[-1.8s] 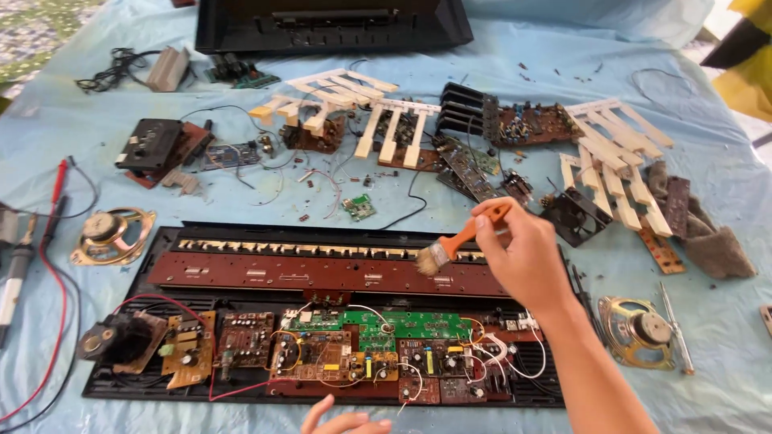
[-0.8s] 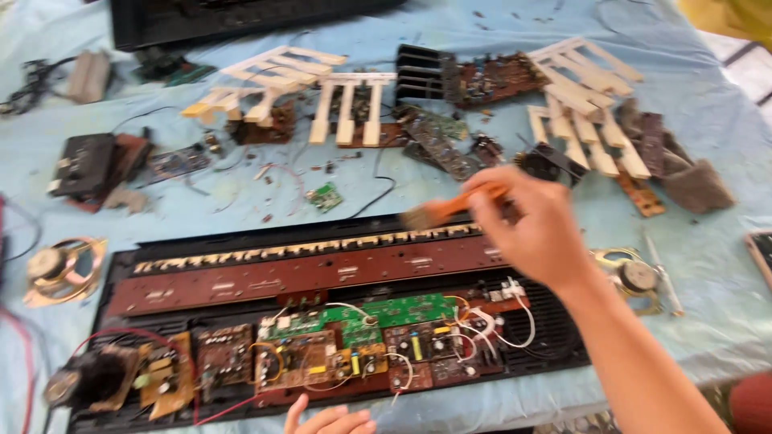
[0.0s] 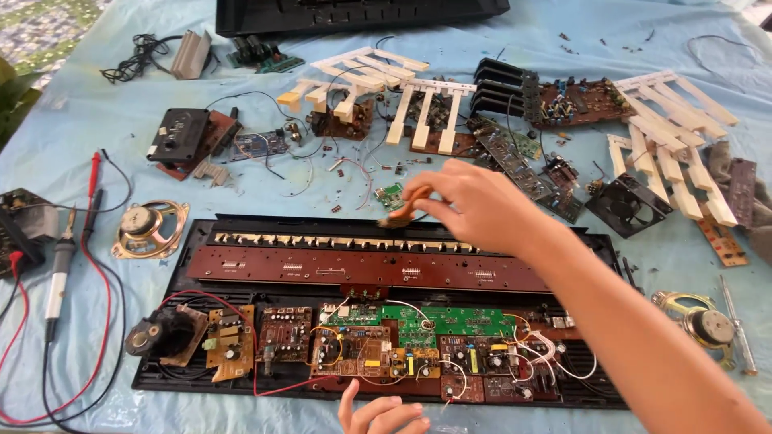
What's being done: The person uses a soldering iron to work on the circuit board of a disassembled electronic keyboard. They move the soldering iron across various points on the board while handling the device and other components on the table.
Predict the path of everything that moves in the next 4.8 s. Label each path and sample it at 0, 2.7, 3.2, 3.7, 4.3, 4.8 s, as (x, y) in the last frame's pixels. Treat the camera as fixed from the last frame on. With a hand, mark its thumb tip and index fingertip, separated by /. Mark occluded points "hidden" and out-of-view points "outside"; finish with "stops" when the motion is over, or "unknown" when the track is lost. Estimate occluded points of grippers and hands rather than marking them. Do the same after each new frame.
orange-handled paintbrush: (405, 207) (427, 253) (757, 312) (741, 311) (747, 314) (747, 314)
left hand: (420, 424)/(431, 418) (402, 421)/(418, 412) unknown
right hand: (421, 206)/(407, 201) (487, 290)/(479, 272) outside outside (650, 322)/(666, 316) unknown

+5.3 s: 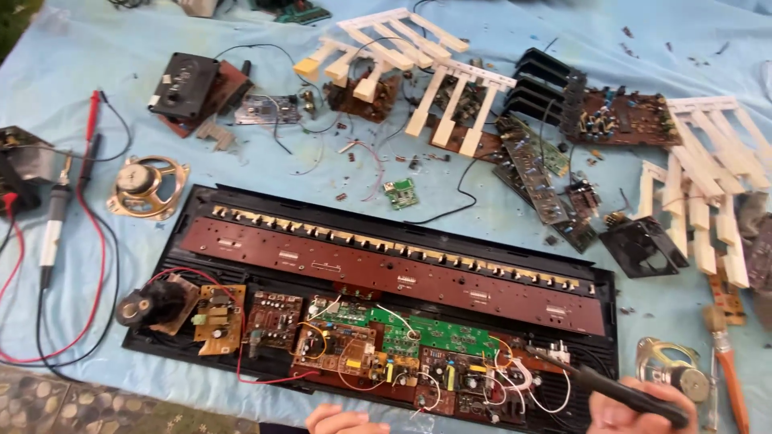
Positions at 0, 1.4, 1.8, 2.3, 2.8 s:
black screwdriver: (603, 385) (504, 272) (497, 275) (511, 288) (706, 404)
left hand: outside/(386, 422) outside/(418, 425) (388, 414)/(408, 413) (49, 323)/(56, 317) (48, 266)/(40, 268)
right hand: (656, 417)/(647, 395) (493, 269)/(514, 255) (497, 278)/(492, 251) (501, 292)/(515, 285) (699, 430)/outside

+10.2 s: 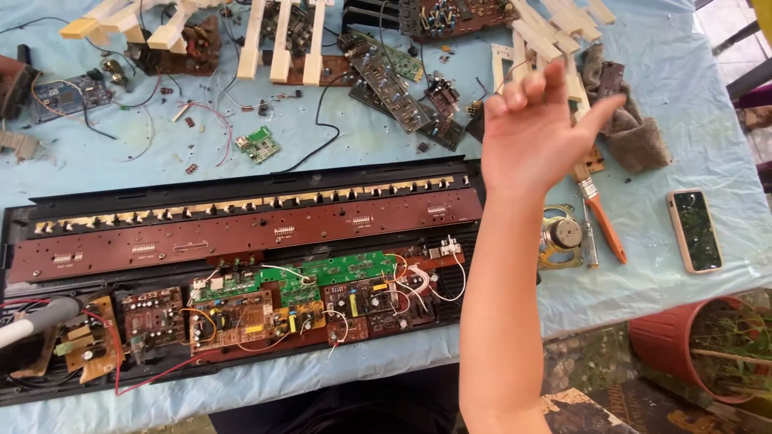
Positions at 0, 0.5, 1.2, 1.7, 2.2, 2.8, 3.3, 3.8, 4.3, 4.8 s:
white and grey soldering iron: hidden hidden (33, 372) (213, 277) (286, 278) (198, 397) outside outside (263, 427) (275, 432)
right hand: (626, 101)/(556, 67) (659, 60)/(608, 7) (124, 401)/(85, 308) (184, 305)/(181, 272) (265, 311)/(269, 284) outside outside outside outside outside/(207, 407)

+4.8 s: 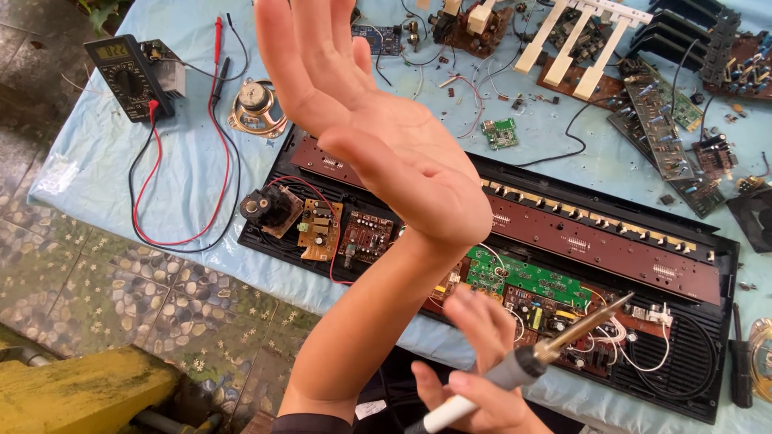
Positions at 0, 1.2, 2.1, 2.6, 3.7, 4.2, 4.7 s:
white and grey soldering iron: (501, 377) (598, 259) (639, 275) (678, 336) (630, 257) (642, 259) (640, 261)
left hand: (320, 142)/(265, 15) (481, 410)/(489, 382) (502, 404)/(536, 394) (486, 391)/(480, 381) (472, 353)/(475, 357) (472, 350)/(478, 354) (473, 351)/(481, 350)
right hand: (420, 365)/(454, 324) (558, 259)/(586, 231) (631, 268)/(626, 242) (692, 330)/(668, 309) (605, 251)/(619, 241) (623, 253)/(627, 246) (623, 253)/(630, 247)

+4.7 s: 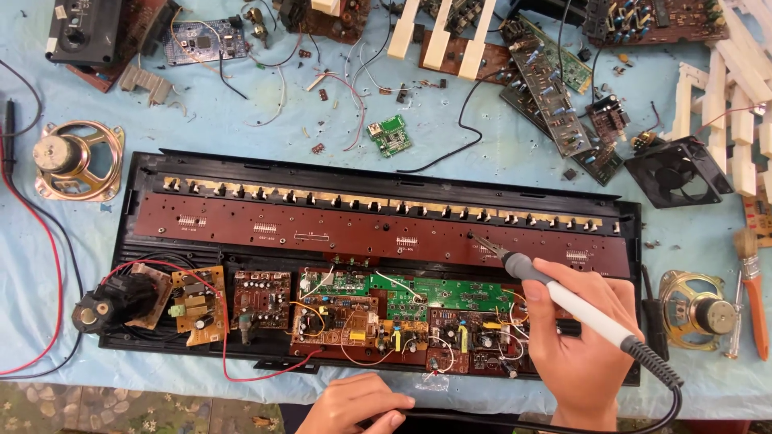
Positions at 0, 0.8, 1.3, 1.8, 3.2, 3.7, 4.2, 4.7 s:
white and grey soldering iron: (549, 286) (557, 293) (556, 293) (556, 294) (602, 354) (600, 346) (596, 341) (461, 277)
right hand: (531, 279)/(537, 269) (549, 282)/(558, 279) (547, 282)/(557, 279) (549, 283)/(557, 280) (603, 340)/(608, 340) (601, 332)/(601, 331) (592, 331)/(595, 326) (445, 274)/(451, 264)

